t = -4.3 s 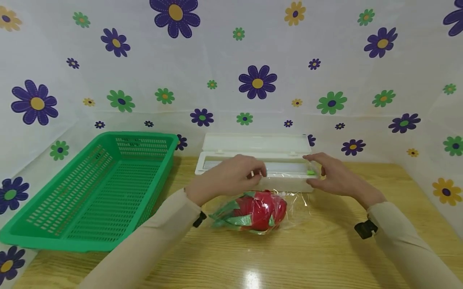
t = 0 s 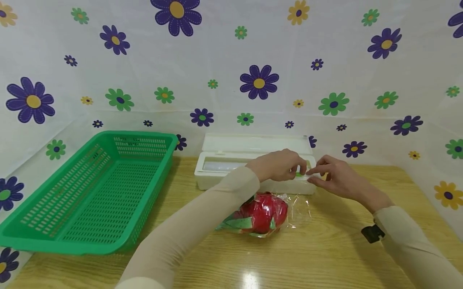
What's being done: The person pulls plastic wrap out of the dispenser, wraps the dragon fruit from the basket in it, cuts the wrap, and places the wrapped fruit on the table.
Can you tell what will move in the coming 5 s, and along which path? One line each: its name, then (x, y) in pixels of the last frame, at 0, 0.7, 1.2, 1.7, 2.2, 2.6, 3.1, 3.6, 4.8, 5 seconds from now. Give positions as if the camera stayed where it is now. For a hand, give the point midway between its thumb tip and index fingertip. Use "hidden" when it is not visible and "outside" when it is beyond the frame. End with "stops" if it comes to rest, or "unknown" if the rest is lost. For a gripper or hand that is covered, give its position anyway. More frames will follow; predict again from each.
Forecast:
left hand: (288, 173) (285, 174) (285, 174) (283, 175) (283, 175) (284, 174) (284, 174) (282, 175) (272, 173) (272, 173)

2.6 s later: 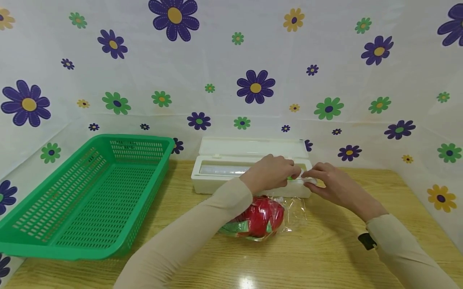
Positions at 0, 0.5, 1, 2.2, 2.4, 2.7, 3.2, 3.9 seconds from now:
left hand: (281, 177) (281, 177) (279, 178) (269, 176) stops

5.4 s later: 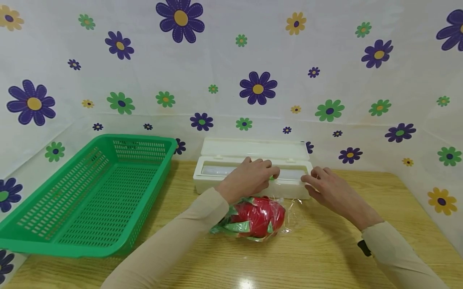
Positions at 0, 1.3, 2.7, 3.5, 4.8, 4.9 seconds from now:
small green cutter slider: (271, 177) (267, 177) (264, 177) (262, 176) stops
left hand: (263, 177) (258, 177) (256, 177) (255, 177) stops

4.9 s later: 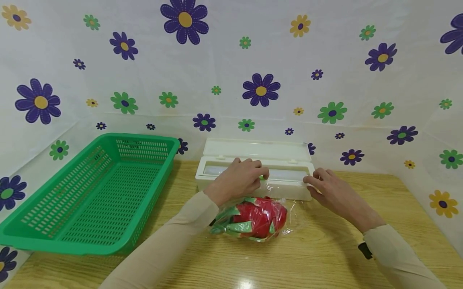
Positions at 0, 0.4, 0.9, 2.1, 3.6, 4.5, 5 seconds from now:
small green cutter slider: (262, 177) (260, 177) (259, 177) (257, 177) (253, 177) (250, 176) (248, 176)
left hand: (254, 177) (253, 177) (252, 178) (249, 177) (247, 177) (243, 177) (242, 177)

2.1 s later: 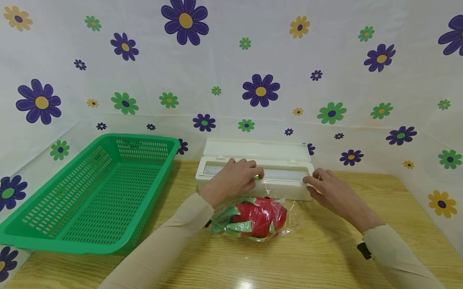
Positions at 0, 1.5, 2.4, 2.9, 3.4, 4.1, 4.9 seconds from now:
small green cutter slider: (257, 177) (253, 177) (249, 176) (248, 176) (247, 176) (246, 176) (243, 176)
left hand: (249, 177) (247, 177) (243, 177) (242, 177) (240, 177) stops

